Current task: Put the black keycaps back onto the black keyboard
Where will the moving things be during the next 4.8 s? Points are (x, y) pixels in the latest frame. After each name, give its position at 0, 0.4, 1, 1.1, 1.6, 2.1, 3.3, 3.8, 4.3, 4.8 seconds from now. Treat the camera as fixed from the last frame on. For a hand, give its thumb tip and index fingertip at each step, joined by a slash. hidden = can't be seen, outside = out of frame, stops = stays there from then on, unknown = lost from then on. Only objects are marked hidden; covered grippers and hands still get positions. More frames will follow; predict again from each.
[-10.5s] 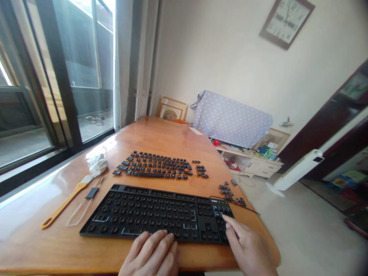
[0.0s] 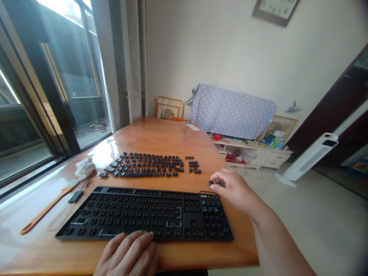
black keycap: (211, 182) (217, 208) (207, 216) stops
right hand: (213, 186)/(211, 185) (219, 211)/(216, 208) (213, 221)/(207, 217) (213, 221)/(206, 216) (211, 221)/(204, 214) (211, 221)/(205, 218) (212, 220)/(208, 222) (210, 220)/(207, 217) (211, 219)/(212, 222) (210, 217)/(211, 220)

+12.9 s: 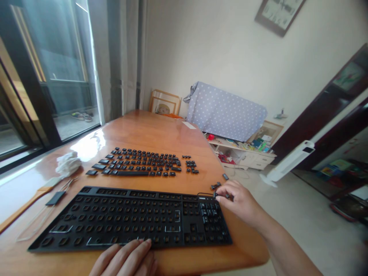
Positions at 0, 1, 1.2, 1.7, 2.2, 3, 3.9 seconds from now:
black keycap: (216, 195) (212, 218) (212, 219) (211, 218) (212, 218) hidden hidden
right hand: (218, 197)/(218, 198) (216, 222)/(214, 226) (215, 222)/(214, 229) (217, 225)/(211, 217) (217, 227)/(211, 216) (221, 234)/(211, 218) (218, 233)/(207, 216)

